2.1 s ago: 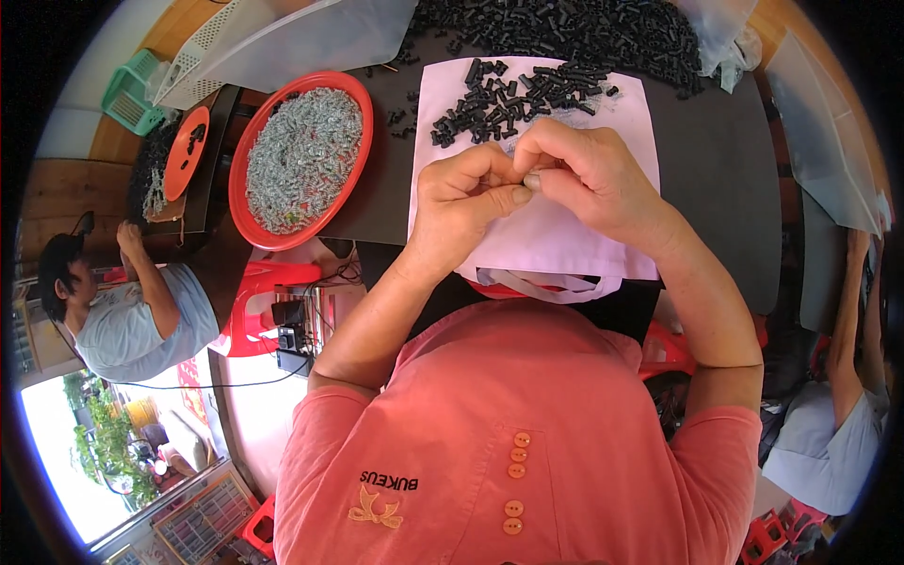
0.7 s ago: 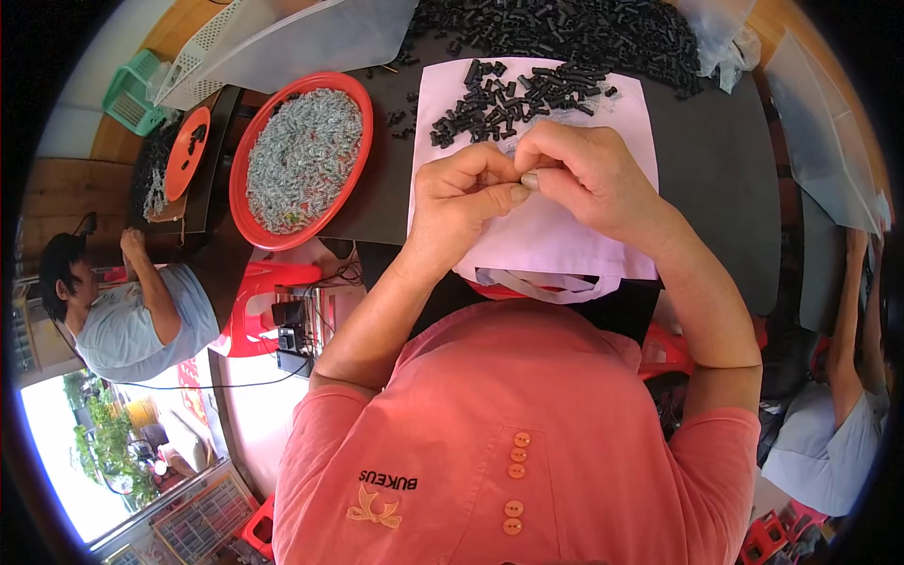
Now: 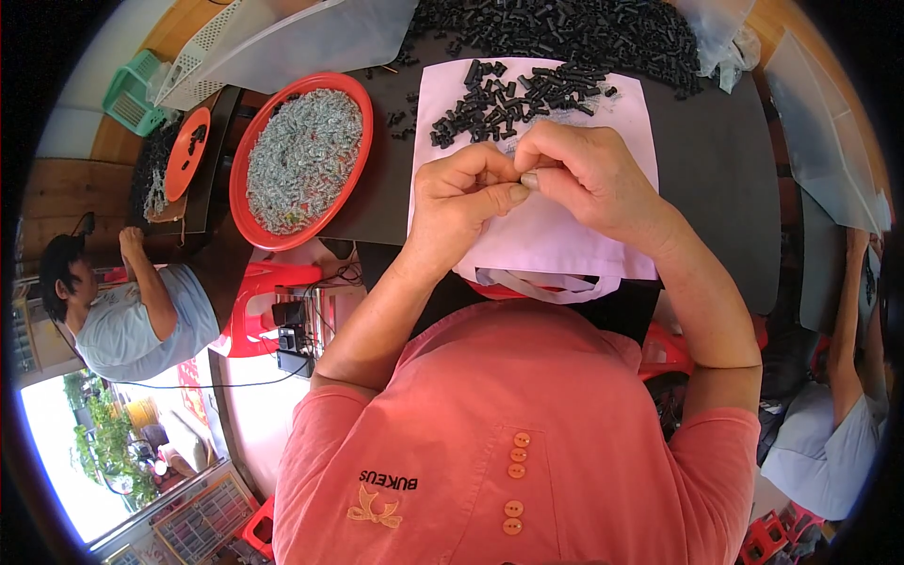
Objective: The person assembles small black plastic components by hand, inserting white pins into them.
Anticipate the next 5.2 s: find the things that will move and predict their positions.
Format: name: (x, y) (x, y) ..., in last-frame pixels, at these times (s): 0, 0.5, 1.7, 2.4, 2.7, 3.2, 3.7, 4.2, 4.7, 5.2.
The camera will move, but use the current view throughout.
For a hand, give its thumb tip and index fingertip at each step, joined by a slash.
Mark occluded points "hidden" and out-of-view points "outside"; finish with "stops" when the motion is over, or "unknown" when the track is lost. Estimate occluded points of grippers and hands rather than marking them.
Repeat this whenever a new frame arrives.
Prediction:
right hand: (540, 176)/(535, 167) (539, 177)/(536, 166) (545, 168)/(540, 160) (553, 159)/(543, 151) (557, 157)/(547, 150) (557, 158)/(553, 152) (561, 163)/(556, 155) stops

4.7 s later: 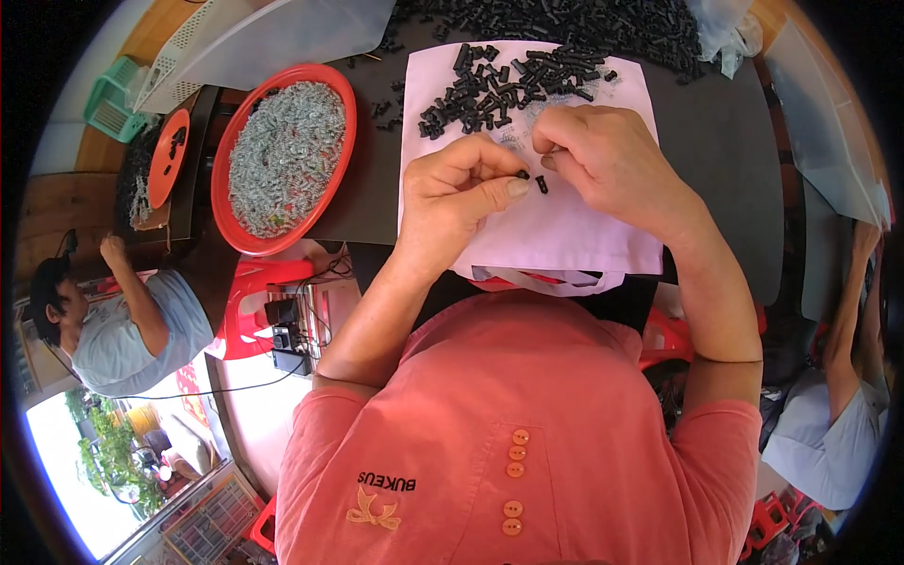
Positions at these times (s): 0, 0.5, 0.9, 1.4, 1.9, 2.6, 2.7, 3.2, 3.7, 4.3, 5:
small black plastic socket: (523, 174) (522, 174) (516, 165) (498, 148) (500, 146) (496, 138) (497, 136) (500, 142) stops
small black plastic plug: (542, 185) (542, 185) (542, 185) (542, 185) (542, 185) (542, 185) (542, 185) (542, 185) (522, 189) (526, 174) (529, 149)
left hand: (522, 188)/(519, 174) (522, 188)/(519, 175) (517, 177)/(513, 166) (494, 152)/(498, 146) (497, 152)/(502, 136) (491, 148)/(496, 133) (492, 146)/(496, 132) (495, 148)/(501, 131) stops
right hand: (555, 157)/(557, 152) (556, 154)/(560, 148) (555, 148)/(560, 143) (545, 144)/(543, 142) (533, 143)/(523, 133) (544, 117)/(537, 110) (548, 122)/(543, 114) (548, 167)/(536, 163) (532, 177)/(530, 175) (531, 169)/(527, 160) (538, 142)/(532, 133)

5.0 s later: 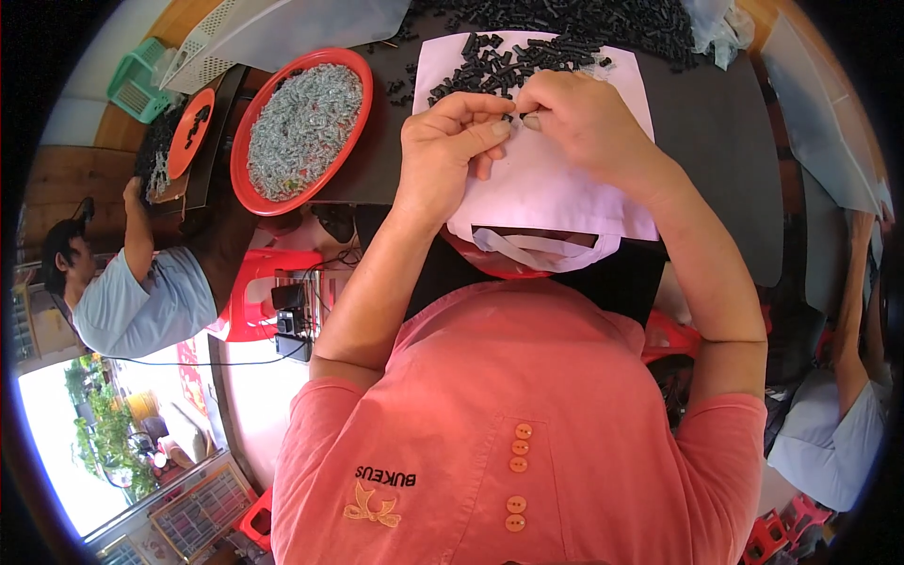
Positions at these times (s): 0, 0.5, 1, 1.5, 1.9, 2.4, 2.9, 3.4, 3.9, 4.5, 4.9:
left hand: (501, 125)/(507, 110) (510, 133)/(511, 121) (512, 134)/(511, 126) (518, 135)/(514, 129) (516, 137)/(513, 133) (510, 136)/(504, 128) (512, 133)/(504, 127) (513, 140)/(503, 133) (507, 130)/(502, 125) (501, 109)/(505, 109) (512, 107)/(523, 120)
right hand: (535, 118)/(530, 110) (535, 114)/(527, 107) (537, 117)/(526, 109) (542, 120)/(525, 115) (538, 125)/(521, 120) (521, 138)/(516, 129) (535, 112)/(512, 104) (518, 137)/(510, 123) (532, 113)/(511, 93) (516, 127)/(514, 88) (520, 128)/(525, 102)

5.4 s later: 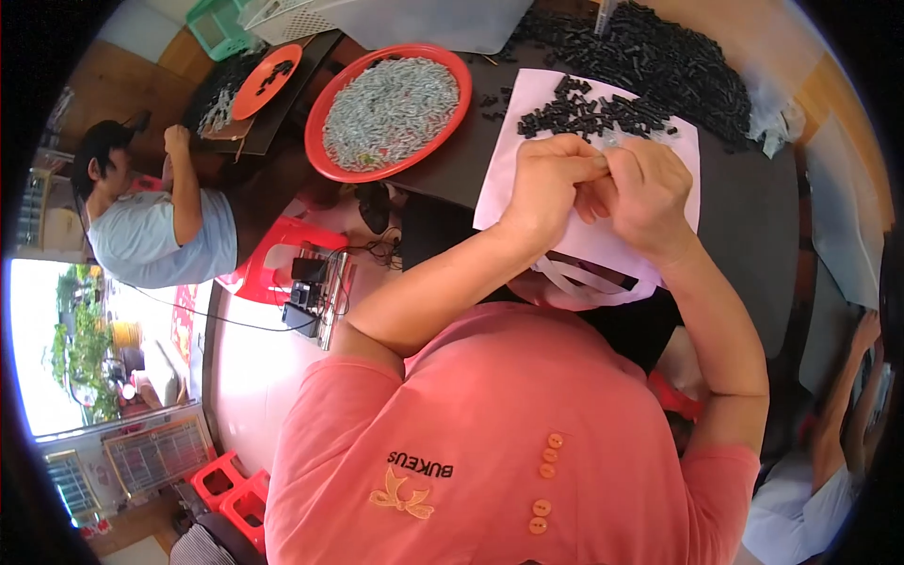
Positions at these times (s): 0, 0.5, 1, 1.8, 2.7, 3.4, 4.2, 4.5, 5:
left hand: (599, 157)/(602, 170) outside (566, 171)/(562, 160) (561, 161)/(553, 156) (557, 86)/(548, 88) (555, 95)/(548, 85) (548, 85)/(539, 79) (544, 87)/(535, 84) (557, 94)/(553, 89)
right hand: (598, 175)/(615, 168) (647, 117)/(648, 102) (640, 119)/(640, 112) (631, 154)/(623, 146) (628, 149)/(623, 142) (621, 143)/(620, 135) (614, 141)/(618, 135) (614, 139)/(616, 130) (619, 148)/(620, 139)

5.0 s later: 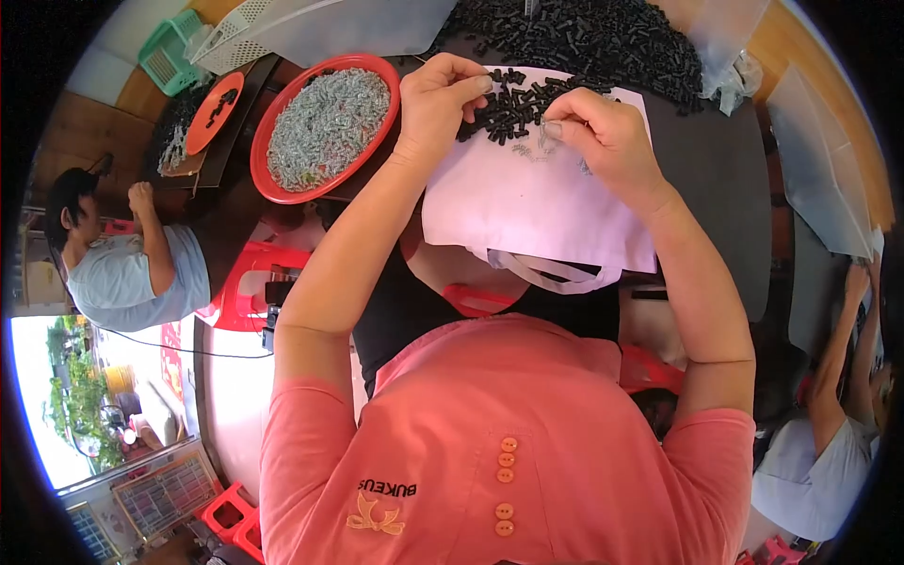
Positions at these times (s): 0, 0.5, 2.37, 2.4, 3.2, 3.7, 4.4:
small black plastic socket: hidden (534, 118) (527, 146) (527, 146) (529, 150) (525, 139) (524, 139)
small silvery spring pin: hidden (551, 119) hidden hidden (532, 144) stops
left hand: (487, 81)/(483, 77) (524, 120)/(533, 113) (527, 156)/(531, 144) (527, 156)/(531, 144) (530, 163)/(528, 151) (524, 150)/(526, 142) (521, 145)/(523, 141)
right hand: (557, 125)/(556, 117) (571, 120)/(565, 111) (536, 146)/(552, 149) (536, 145)/(553, 149) (537, 138)/(550, 142) (544, 137)/(542, 134) (547, 142)/(536, 131)

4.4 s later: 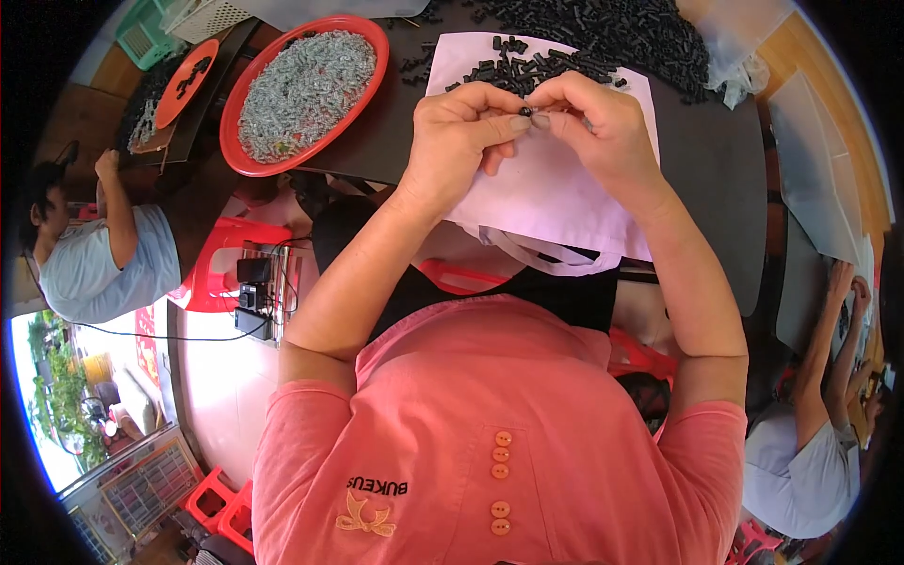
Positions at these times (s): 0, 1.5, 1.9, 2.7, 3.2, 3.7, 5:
small black plastic socket: (525, 112) (530, 119) (502, 94) (510, 93) (507, 88) (488, 81) (504, 96)
left hand: (522, 118)/(524, 113) (529, 130)/(526, 121) (502, 103)/(503, 100) (508, 101)/(507, 96) (505, 99)/(504, 95) (487, 88)/(489, 81) (503, 104)/(502, 99)
right hand: (551, 117)/(540, 104) (554, 121)/(535, 109) (608, 128)/(593, 111) (644, 548)/outside (656, 399)/(648, 396) (538, 104)/(531, 102) (531, 96)/(529, 90)

